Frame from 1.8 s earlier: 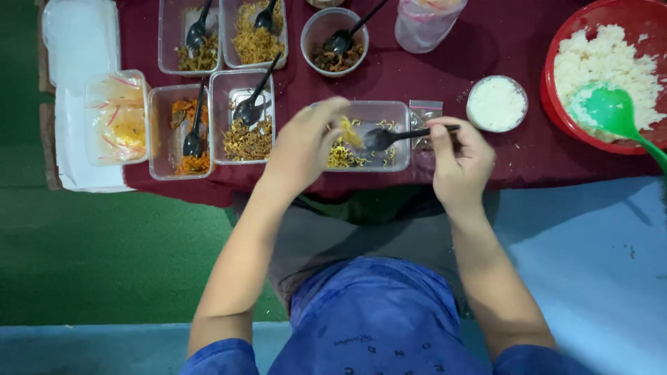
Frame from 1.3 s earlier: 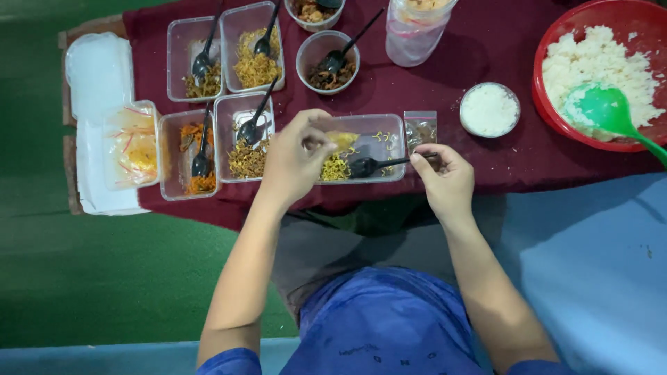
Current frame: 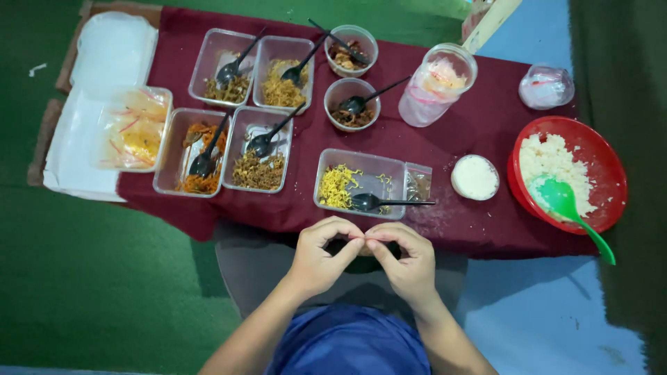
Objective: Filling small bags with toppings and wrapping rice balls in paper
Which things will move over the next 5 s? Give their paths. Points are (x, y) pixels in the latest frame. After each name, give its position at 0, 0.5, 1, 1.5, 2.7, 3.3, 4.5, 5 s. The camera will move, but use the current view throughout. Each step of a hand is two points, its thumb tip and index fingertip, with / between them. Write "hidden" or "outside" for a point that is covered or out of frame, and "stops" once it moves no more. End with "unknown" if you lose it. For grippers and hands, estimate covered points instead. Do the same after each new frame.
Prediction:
small zip bag of yellow topping: (365, 248) (357, 258) (376, 257) (424, 233) (392, 219) (370, 205) (362, 201) (350, 212)
small zip bag of brown topping: (418, 183) (418, 183) (418, 183) (418, 183) (418, 183) (420, 183) (387, 201) (368, 218)
clear rectangular tub of yellow shredded topping: (361, 183) (361, 183) (361, 183) (362, 182) (178, 61) (175, 56) stops
left hand: (363, 239)/(363, 238) (352, 249)/(353, 249) (363, 244)/(358, 242) (321, 175)/(318, 174) (153, 76)/(125, 79) (375, 215)/(374, 209) (362, 194)/(366, 196) (377, 218)/(370, 211)
right hand: (367, 239)/(368, 237) (358, 249)/(357, 253) (388, 250)/(390, 254) (443, 227)/(446, 226) (411, 213)/(409, 212) (417, 198)/(426, 191) (383, 218)/(402, 197) (443, 202)/(508, 197)

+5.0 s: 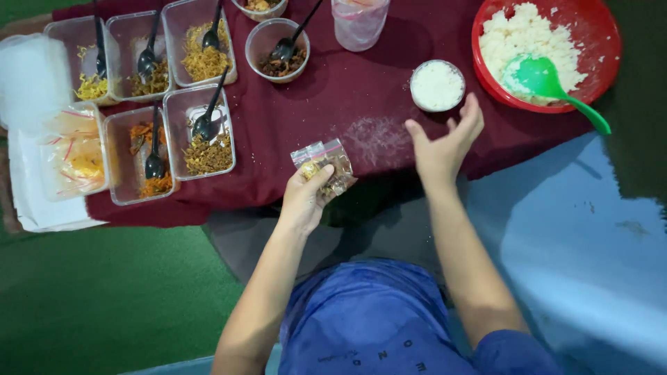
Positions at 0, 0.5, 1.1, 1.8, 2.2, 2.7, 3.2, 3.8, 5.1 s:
small zip bag of yellow topping: (310, 167) (294, 177) (321, 165) (595, 83) outside outside outside stops
small zip bag of brown topping: (335, 167) (326, 178) (350, 167) (620, 108) outside outside outside stops
clear round plastic cup (rice mould): (437, 86) (418, 103) (407, 156) outside outside outside outside outside outside
round portion of white rice: (437, 86) (418, 103) (407, 156) outside outside outside outside outside outside
left hand: (337, 164)/(331, 159) (310, 178)/(312, 173) (336, 166)/(342, 160) outside/(641, 89) outside outside outside outside outside
right hand: (408, 125)/(472, 96) (399, 127)/(441, 80) (390, 191)/(430, 119) outside outside outside outside outside outside

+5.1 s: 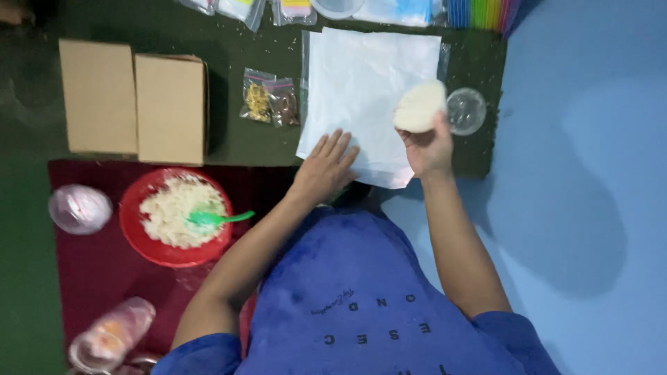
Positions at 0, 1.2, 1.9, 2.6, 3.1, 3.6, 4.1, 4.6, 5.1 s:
clear round plastic cup (rice mould): (420, 107) (380, 103) (381, 100) (380, 104) (377, 102) stops
round portion of white rice: (420, 107) (380, 103) stops
left hand: (356, 177)/(358, 149) (352, 156)/(345, 128) (381, 130)/(373, 80) (384, 129)/(377, 83) (377, 108)/(363, 83) (374, 107)/(362, 87) (383, 116)/(365, 82) (375, 129)/(371, 81) (377, 126)/(369, 81)
right hand: (440, 111)/(422, 100) (422, 127)/(422, 122) (379, 122)/(383, 93) (386, 106)/(399, 84) (386, 104)/(391, 87) (382, 104)/(388, 88) (385, 100)/(391, 85) (384, 105)/(393, 83) (386, 92)/(393, 82)

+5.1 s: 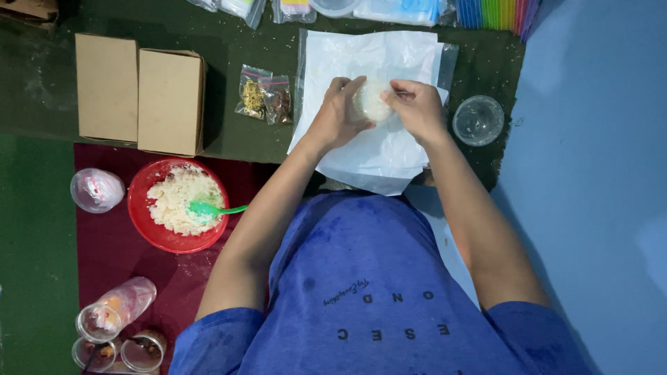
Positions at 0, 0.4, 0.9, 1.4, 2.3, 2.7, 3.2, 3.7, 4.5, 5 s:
clear round plastic cup (rice mould): (373, 100) (373, 97) (425, 105) (468, 72) (492, 78) stops
white wrapping paper sheet: (367, 104) (367, 104) (367, 104) (367, 104) (367, 104) (367, 104) (367, 105) (367, 101) (370, 91) (366, 90)
left hand: (369, 127)/(363, 79) (375, 121)/(364, 72) (377, 162)/(382, 128) (348, 169)/(373, 160) (349, 179)/(370, 163) (345, 178)/(349, 163) (337, 166)/(338, 161) (347, 172)/(343, 149) (343, 88)/(340, 93) (367, 173)/(372, 139)
right hand: (381, 92)/(392, 82) (385, 86)/(397, 74) (444, 113)/(444, 108) (467, 88)/(465, 87) (452, 147)/(462, 147) (383, 149)/(390, 148) (370, 170)/(374, 156) (383, 150)/(381, 146) (416, 82)/(417, 75) (363, 126)/(366, 106)

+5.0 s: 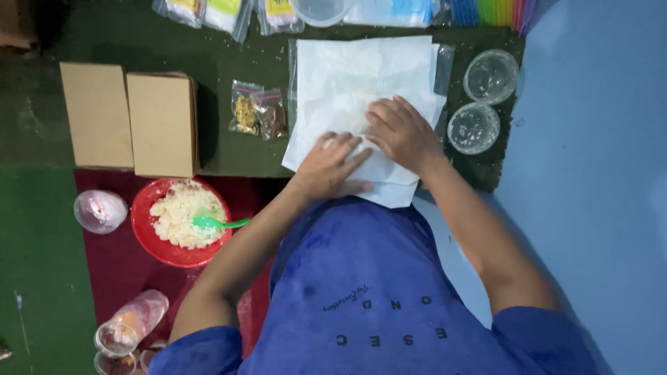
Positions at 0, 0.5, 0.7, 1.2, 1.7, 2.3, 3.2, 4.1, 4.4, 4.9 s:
white wrapping paper sheet: (363, 98) (364, 99) (361, 101) (365, 92) (365, 96) (379, 107) (375, 96) (381, 88) (364, 104) (340, 114)
left hand: (369, 182)/(372, 148) (358, 181)/(365, 170) (358, 182)/(364, 170) (353, 90)/(355, 80) (360, 54)/(361, 44) (369, 110)/(369, 109) (368, 94)/(370, 70) (368, 119)/(354, 86) (363, 124)/(350, 90) (360, 130)/(330, 83)
right hand: (362, 135)/(364, 114) (364, 126)/(365, 99) (365, 130)/(365, 101) (364, 131)/(375, 98) (368, 131)/(374, 98) (391, 106)/(385, 87) (373, 122)/(379, 125) (381, 138)/(388, 127) (368, 122)/(368, 100) (344, 156)/(351, 116)

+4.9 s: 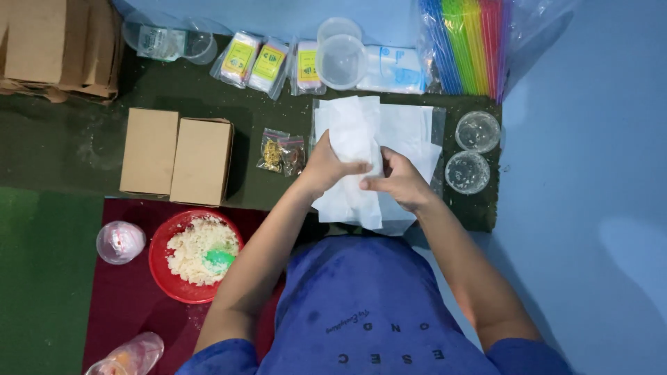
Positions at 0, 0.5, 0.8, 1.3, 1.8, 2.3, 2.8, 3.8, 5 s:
white wrapping paper sheet: (353, 156) (361, 150) (364, 164) (364, 175) (365, 167) (357, 176) (363, 166) (374, 161) (364, 171)
left hand: (370, 166)/(346, 132) (371, 136)/(355, 124) (371, 133)/(356, 130) (368, 152)/(370, 142) (367, 167)/(359, 150) (363, 174)/(353, 152) (375, 192)/(360, 136) (369, 167)/(378, 172) (361, 170)/(345, 155)
right hand: (356, 189)/(362, 159) (366, 192)/(371, 161) (370, 193)/(374, 158) (369, 187)/(383, 149) (363, 166)/(387, 143) (371, 147)/(368, 150) (373, 151)/(376, 156) (380, 165)/(385, 159) (367, 172)/(382, 159)

